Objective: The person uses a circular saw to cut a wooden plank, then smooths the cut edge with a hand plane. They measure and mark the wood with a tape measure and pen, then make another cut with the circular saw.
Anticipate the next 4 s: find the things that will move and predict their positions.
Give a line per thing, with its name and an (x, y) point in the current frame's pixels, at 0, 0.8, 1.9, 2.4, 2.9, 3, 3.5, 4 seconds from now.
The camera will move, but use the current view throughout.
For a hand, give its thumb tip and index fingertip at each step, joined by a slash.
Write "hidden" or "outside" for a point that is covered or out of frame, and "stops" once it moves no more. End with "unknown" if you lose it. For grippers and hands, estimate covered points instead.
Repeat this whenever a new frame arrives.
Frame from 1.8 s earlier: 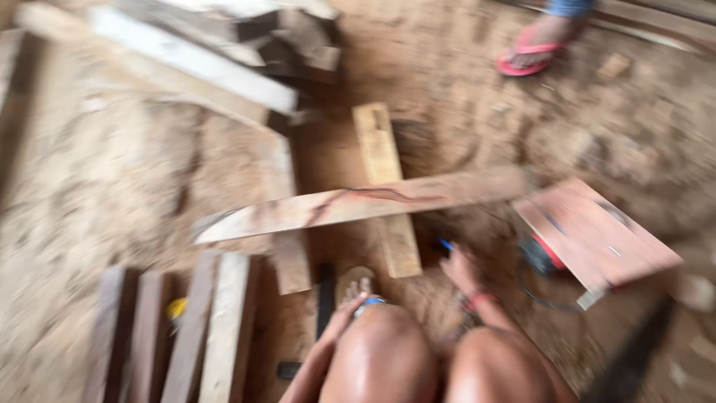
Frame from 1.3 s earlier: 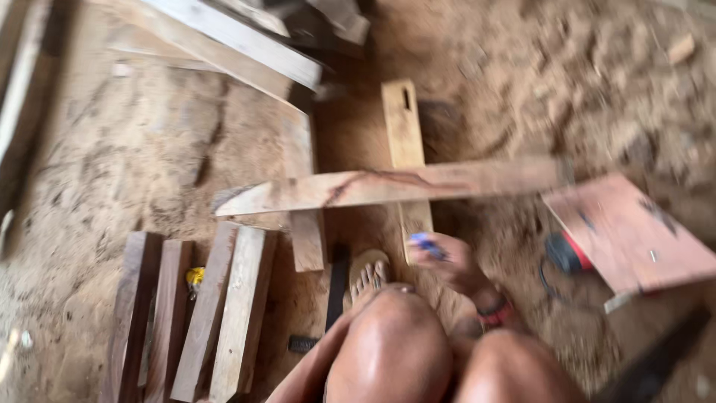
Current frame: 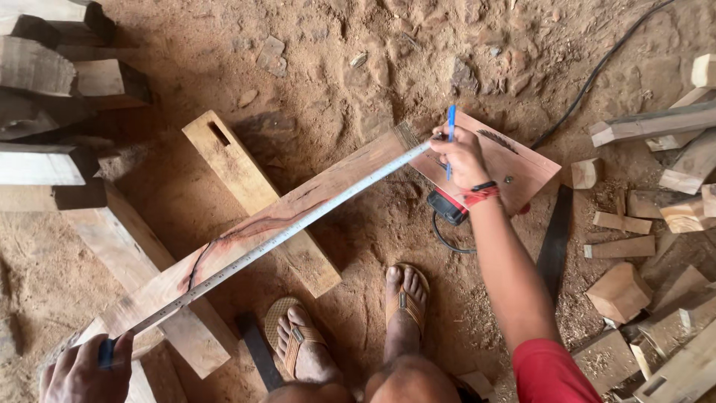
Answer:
long wooden plank with dark red streak: (241, 246) (241, 246) (249, 238) (257, 240) (248, 247) (252, 248) (263, 256) (254, 252)
blue pen: (451, 140) (426, 129) (254, 225) (279, 220) (272, 246) (266, 242) (286, 265) (267, 243)
blue tape measure: (106, 354) (101, 346) (95, 339) (119, 336) (123, 340) (126, 344) (151, 376) (126, 346)
left hand: (128, 339)/(104, 347) (114, 329)/(96, 334) (109, 330)/(89, 330) (128, 321)/(109, 322) (128, 330)/(107, 330) (129, 332)/(108, 331) (147, 357)/(124, 360) (123, 331)/(102, 330)
right hand: (435, 143)/(435, 133) (415, 141)/(423, 139) (264, 227)/(239, 215) (282, 239)/(264, 209) (261, 275)/(251, 232) (270, 275)/(248, 224) (287, 273)/(265, 252) (270, 266)/(243, 225)

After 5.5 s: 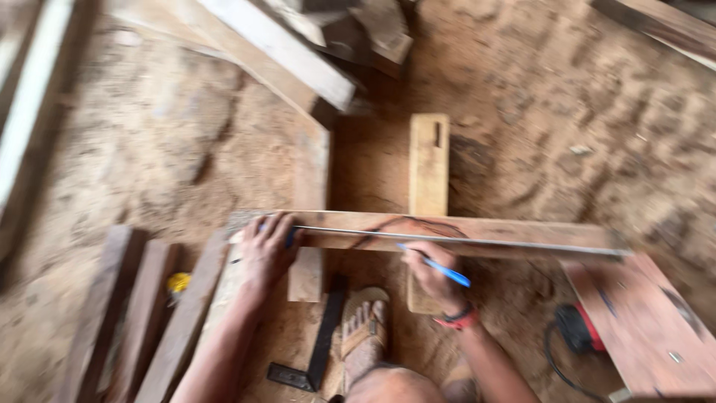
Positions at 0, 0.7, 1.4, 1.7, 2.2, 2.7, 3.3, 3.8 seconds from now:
blue pen: (439, 266) (474, 307) (470, 314) (468, 329) (477, 337) (478, 337) (469, 354) (474, 365)
blue tape measure: (290, 236) (332, 307) (281, 375) (283, 354) (280, 346) stops
black try square: (324, 338) (324, 338) (324, 338) (324, 338) (324, 338) (333, 346) (334, 307) (384, 210)
left hand: (300, 229)/(292, 216) (345, 305)/(334, 300) (303, 372)/(279, 354) (300, 366)/(290, 342) (306, 401)/(313, 379) (308, 402)/(315, 384) (310, 375)/(318, 356) (360, 284)/(385, 259)
right hand: (413, 250)/(411, 245) (460, 292)/(456, 294) (455, 311)/(464, 289) (452, 334)/(461, 313) (462, 347)/(467, 328) (459, 350)/(467, 327) (454, 348)/(459, 335) (458, 354)/(463, 341)

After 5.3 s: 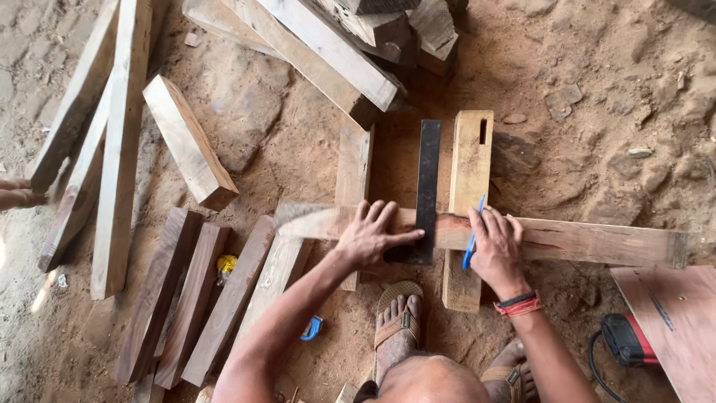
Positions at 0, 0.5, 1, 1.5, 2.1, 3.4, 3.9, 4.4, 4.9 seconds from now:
long wooden plank with dark red streak: (475, 233) (462, 243) (463, 244) (459, 246) (444, 241) (447, 240) (457, 244) (464, 247) (447, 252)
blue pen: (474, 232) (463, 242) (453, 260) (452, 261) (463, 261) (455, 255) (462, 250) (453, 254) (497, 359)
black try square: (427, 193) (423, 201) (424, 202) (426, 206) (431, 203) (430, 201) (430, 203) (430, 204) (430, 209)
left hand: (389, 280)/(424, 234) (384, 281)/(420, 244) (387, 282)/(420, 245) (385, 282)/(422, 245) (380, 280)/(421, 244) (378, 276)/(423, 244) (383, 277)/(424, 242) (381, 279)/(424, 244) (383, 264)/(431, 245)
right hand: (475, 237)/(473, 207) (458, 264)/(468, 223) (432, 277)/(463, 235) (430, 273)/(460, 236) (427, 276)/(465, 237) (435, 246)/(443, 231) (446, 244)/(446, 232) (444, 242)/(445, 229) (490, 337)/(486, 338)

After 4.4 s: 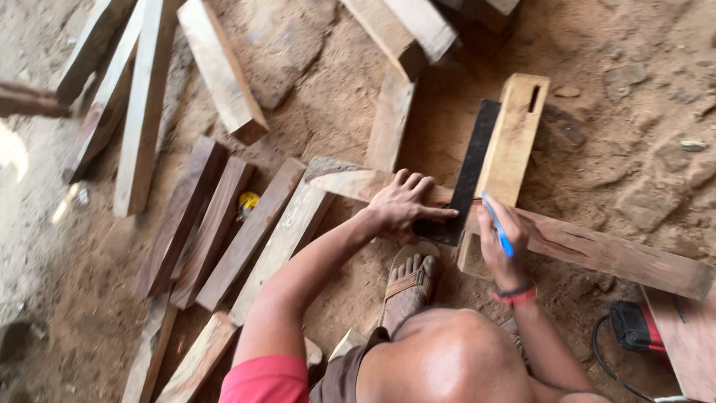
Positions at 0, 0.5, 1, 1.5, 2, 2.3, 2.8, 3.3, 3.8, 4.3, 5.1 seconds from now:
long wooden plank with dark red streak: (498, 222) (479, 225) (487, 212) (487, 222) (522, 203) (524, 189) (492, 178) (504, 181) (534, 186) (553, 191) (532, 172)
blue pen: (497, 225) (518, 335) (561, 373) (545, 390) stops
black try square: (472, 172) (470, 177) (470, 179) (504, 187) (545, 160) (590, 149) (535, 146) (518, 127) (537, 126) (502, 116) (495, 145)
red circular saw with plywood base: (671, 336) (671, 336) (671, 336) (671, 336) (710, 364) (710, 359) (682, 331) (682, 364) (661, 351) (674, 365) (690, 375)
left hand: (406, 243)/(457, 213) (409, 228)/(464, 216) (413, 234)/(446, 221) (446, 226)/(480, 188) (487, 209)/(515, 174) (508, 203)/(540, 162) (487, 199)/(503, 151) (461, 193)/(481, 146) (484, 192)/(495, 143) (466, 196)/(485, 127) (466, 191)/(486, 137)
right hand: (480, 214)/(483, 201) (507, 313)/(501, 314) (538, 362)/(541, 379) (570, 387)/(573, 388) outside outside outside outside outside outside outside

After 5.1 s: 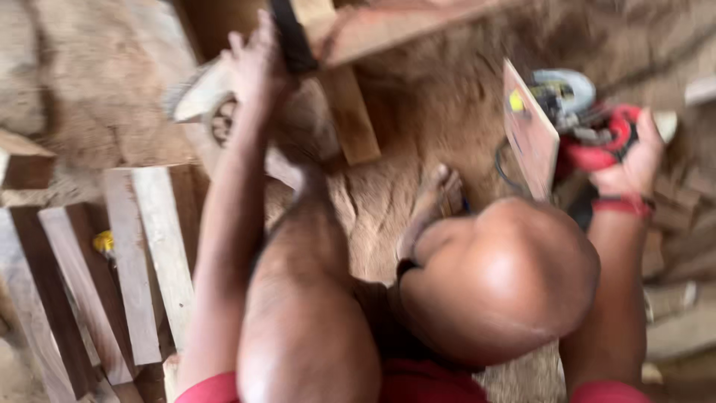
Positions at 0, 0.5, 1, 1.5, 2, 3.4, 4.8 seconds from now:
long wooden plank with dark red streak: (347, 36) (381, 30) (367, 45) stops
black try square: (289, 28) (272, 1) outside outside outside outside outside
red circular saw with plywood base: (559, 125) (571, 139) (541, 150) (483, 127) (443, 94) (418, 85) (406, 80)
left hand: (302, 95)/(273, 25) (298, 101)/(329, 70) (316, 96)/(337, 44) (319, 98)/(338, 39) (309, 84)/(337, 45) (325, 98)/(336, 38) (319, 80)/(337, 38)
right hand: (648, 122)/(624, 119) (637, 145)/(625, 136) (615, 143)/(595, 137) (541, 145)/(537, 115) (453, 143)/(450, 124) (432, 102)/(432, 98) (432, 101)/(435, 89)

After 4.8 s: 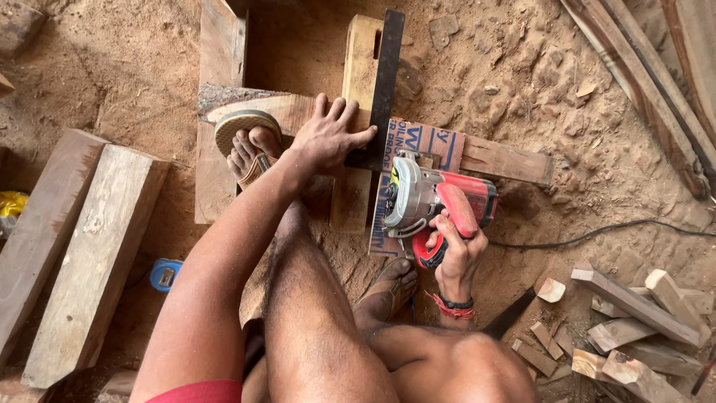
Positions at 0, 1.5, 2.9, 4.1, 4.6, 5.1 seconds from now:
red circular saw with plywood base: (431, 196) (433, 182) (436, 199) (458, 205) (440, 207) (441, 204)
right hand: (441, 220)/(444, 211) (449, 198)/(450, 182) (444, 223)/(445, 215) (469, 222)/(473, 207) (439, 227)/(441, 223) (440, 226)/(441, 217)

